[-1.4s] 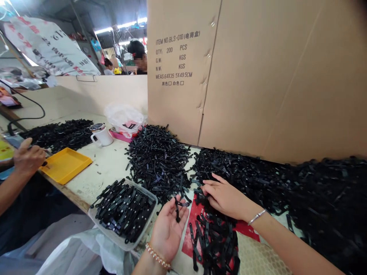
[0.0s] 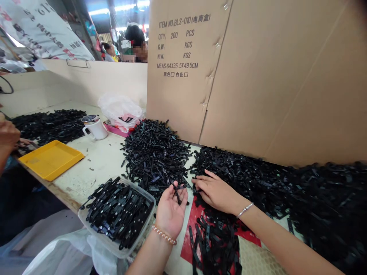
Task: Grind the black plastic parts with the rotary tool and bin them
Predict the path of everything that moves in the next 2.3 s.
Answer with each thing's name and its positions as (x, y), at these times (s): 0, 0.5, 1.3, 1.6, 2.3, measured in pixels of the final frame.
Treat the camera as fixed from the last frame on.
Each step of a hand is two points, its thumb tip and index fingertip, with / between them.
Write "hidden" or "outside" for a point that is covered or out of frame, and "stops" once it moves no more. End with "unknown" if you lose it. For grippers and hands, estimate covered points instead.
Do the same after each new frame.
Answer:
black plastic strip: (177, 195) (174, 193) (180, 202) outside outside
small black plastic part: hidden hidden (208, 184) (219, 262) outside
left hand: (173, 187)/(174, 184) (170, 186)/(172, 184) (179, 195)/(182, 193) (204, 272)/outside outside
right hand: (201, 190)/(194, 188) (189, 180)/(186, 181) (205, 190)/(206, 187) (217, 271)/(219, 268) outside

